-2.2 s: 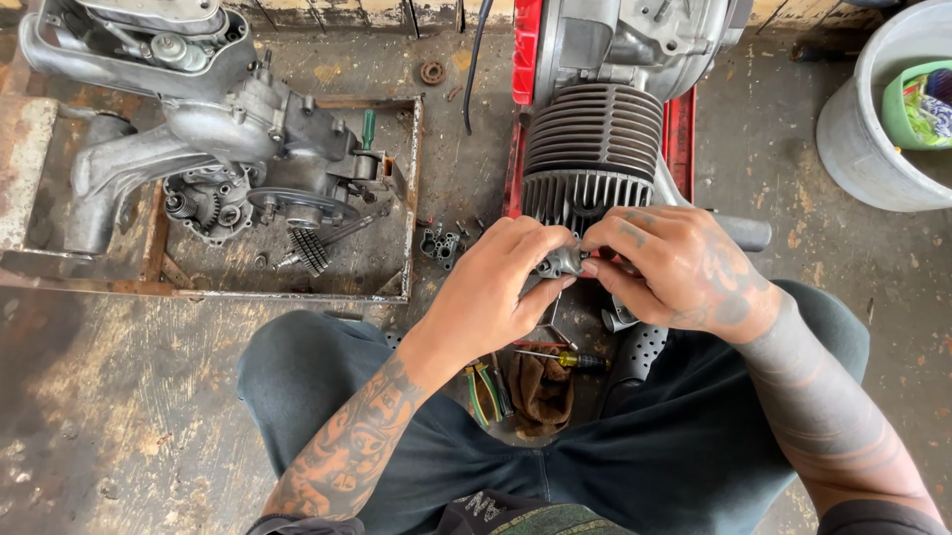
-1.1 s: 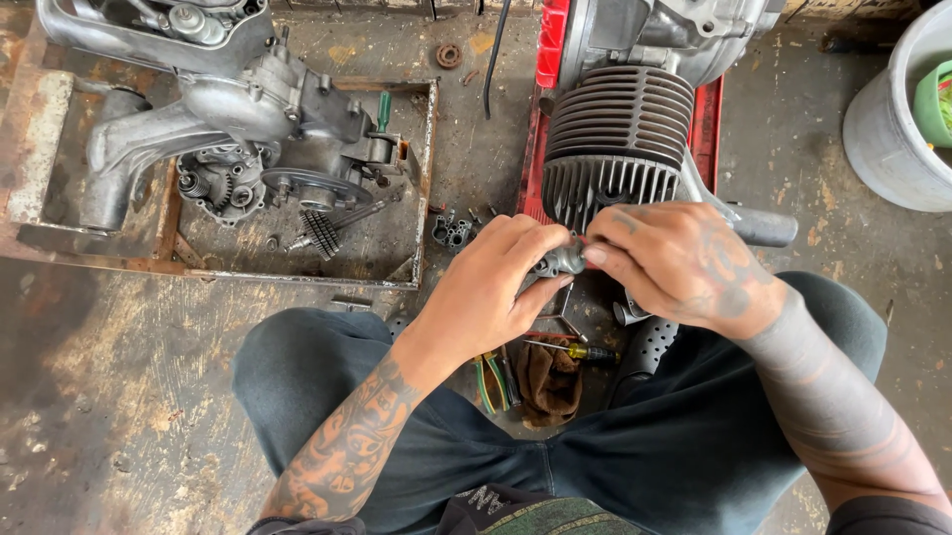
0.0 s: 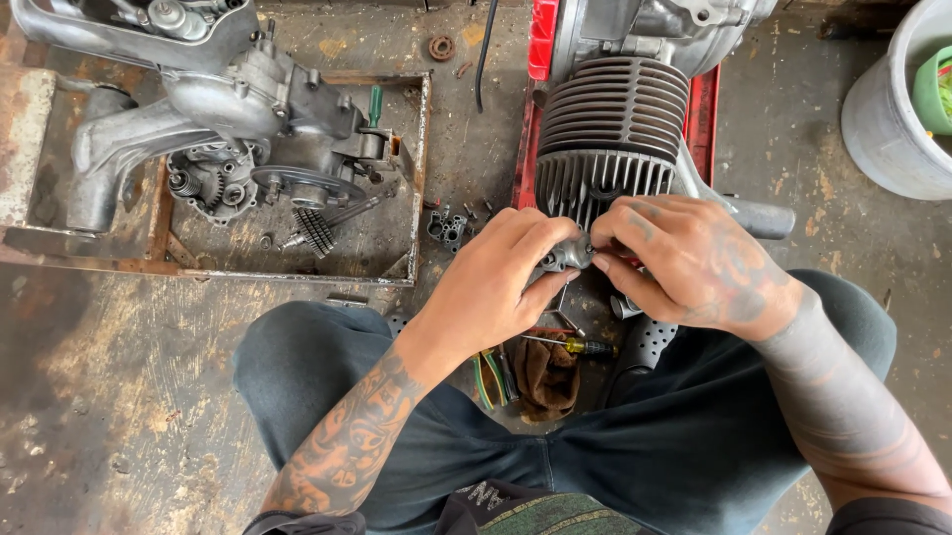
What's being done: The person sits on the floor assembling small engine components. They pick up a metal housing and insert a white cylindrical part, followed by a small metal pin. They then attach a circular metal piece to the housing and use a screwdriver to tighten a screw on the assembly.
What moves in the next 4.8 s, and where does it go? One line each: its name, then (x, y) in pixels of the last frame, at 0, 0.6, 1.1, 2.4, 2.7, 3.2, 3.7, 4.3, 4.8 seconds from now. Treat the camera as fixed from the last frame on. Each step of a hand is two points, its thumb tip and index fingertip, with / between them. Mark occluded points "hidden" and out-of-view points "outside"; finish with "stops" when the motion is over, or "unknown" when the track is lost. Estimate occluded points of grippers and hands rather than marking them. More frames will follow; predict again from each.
small metal carburetor housing with white float: (567, 254) (566, 255) (578, 254) (580, 232) (571, 233) (585, 233) (551, 196) (358, 179) (347, 182)
left hand: (568, 271)/(580, 228) (569, 269)/(583, 226) (578, 268)/(592, 225) (577, 264)/(565, 201) (570, 255)/(564, 210) (585, 263)/(587, 227) (539, 220)/(553, 184) (354, 190)/(360, 158) (336, 199)/(342, 173)
right hand: (600, 255)/(604, 242) (594, 245)/(607, 250) (610, 252)/(615, 242) (594, 271)/(603, 202) (586, 278)/(591, 233) (606, 267)/(603, 229) (596, 274)/(597, 199) (570, 320)/(570, 282) (616, 340)/(613, 317)

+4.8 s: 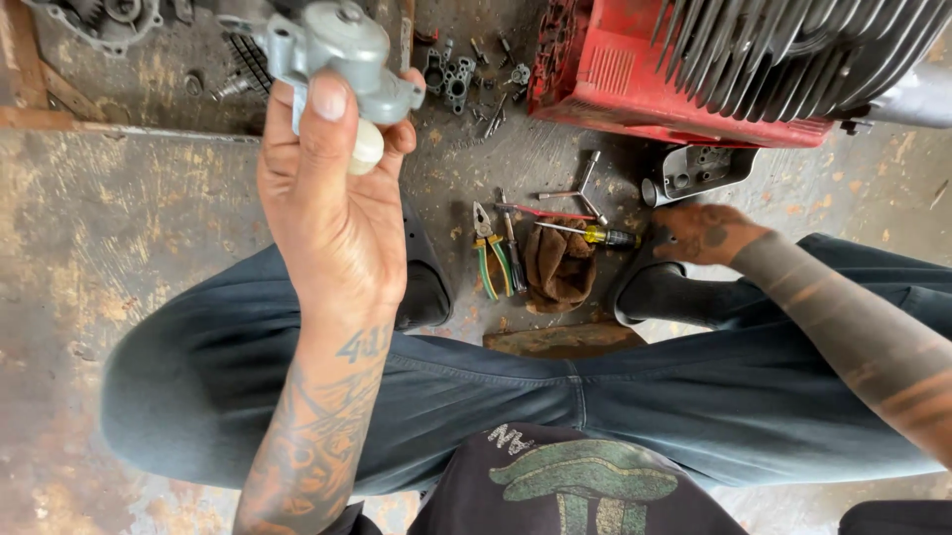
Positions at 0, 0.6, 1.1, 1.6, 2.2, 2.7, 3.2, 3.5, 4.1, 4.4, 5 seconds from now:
small metal carburetor housing with white float: (345, 67) (373, 75) (388, 75) (455, 133) (520, 160) (525, 159) (531, 168) (533, 170) (537, 179) (533, 178) (545, 195)
screwdriver with yellow and black handle: (592, 233) (595, 240) (585, 245) (713, 261) (807, 204) (803, 195) (817, 206) (817, 210) (762, 243) (788, 219) (752, 256)
left hand: (330, 104)/(332, 46) (340, 91)/(373, 61) (370, 69)/(380, 71) (446, 149)/(446, 90) (523, 178)/(521, 125) (533, 181)/(527, 127) (544, 191)/(540, 141) (545, 195)/(542, 143) (550, 205)/(551, 156) (543, 199)/(542, 150) (558, 223)/(560, 172)
right hand: (659, 250)/(656, 222) (613, 240)/(608, 231) (586, 259)/(591, 233) (731, 291)/(698, 222) (763, 238)/(784, 176) (770, 234)/(789, 170) (776, 238)/(792, 183) (775, 241)/(789, 186) (732, 299)/(747, 223) (741, 253)/(772, 186) (726, 313)/(738, 257)

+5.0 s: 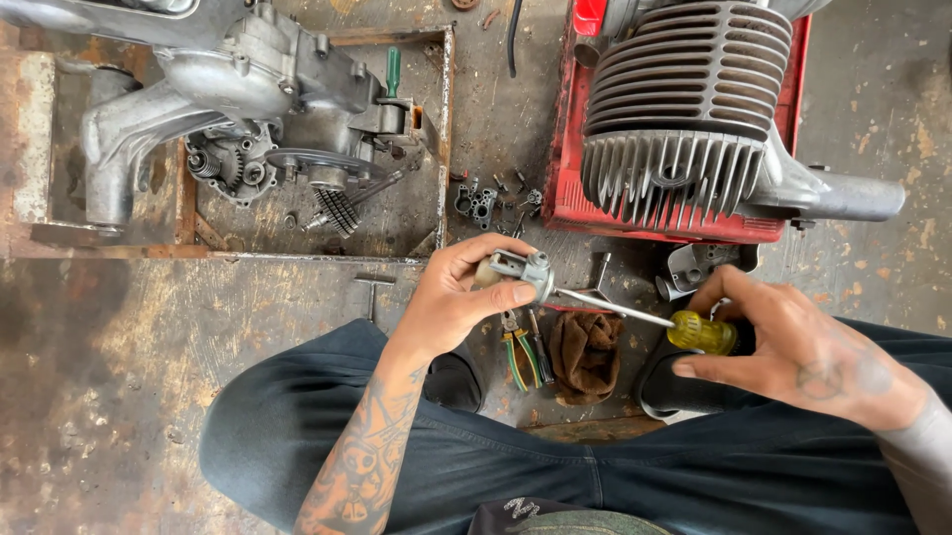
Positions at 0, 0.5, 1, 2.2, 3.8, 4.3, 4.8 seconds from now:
small metal carburetor housing with white float: (519, 275) (509, 271) (506, 278) (503, 290) (433, 243) (510, 268) (595, 311)
screwdriver with yellow and black handle: (678, 327) (682, 309) (676, 330) (650, 334) (593, 276) (563, 282) (563, 282)
left hand: (528, 298)/(532, 257) (517, 300)/(522, 251) (511, 302)/(515, 259) (507, 312)/(515, 269) (417, 227)/(435, 228) (509, 254)/(514, 254) (599, 297)/(599, 295)
right hand: (692, 377)/(701, 326) (700, 311)/(706, 264) (705, 329)/(708, 275) (685, 352)/(675, 356) (627, 293)/(609, 263) (554, 276)/(554, 248) (597, 329)/(575, 274)

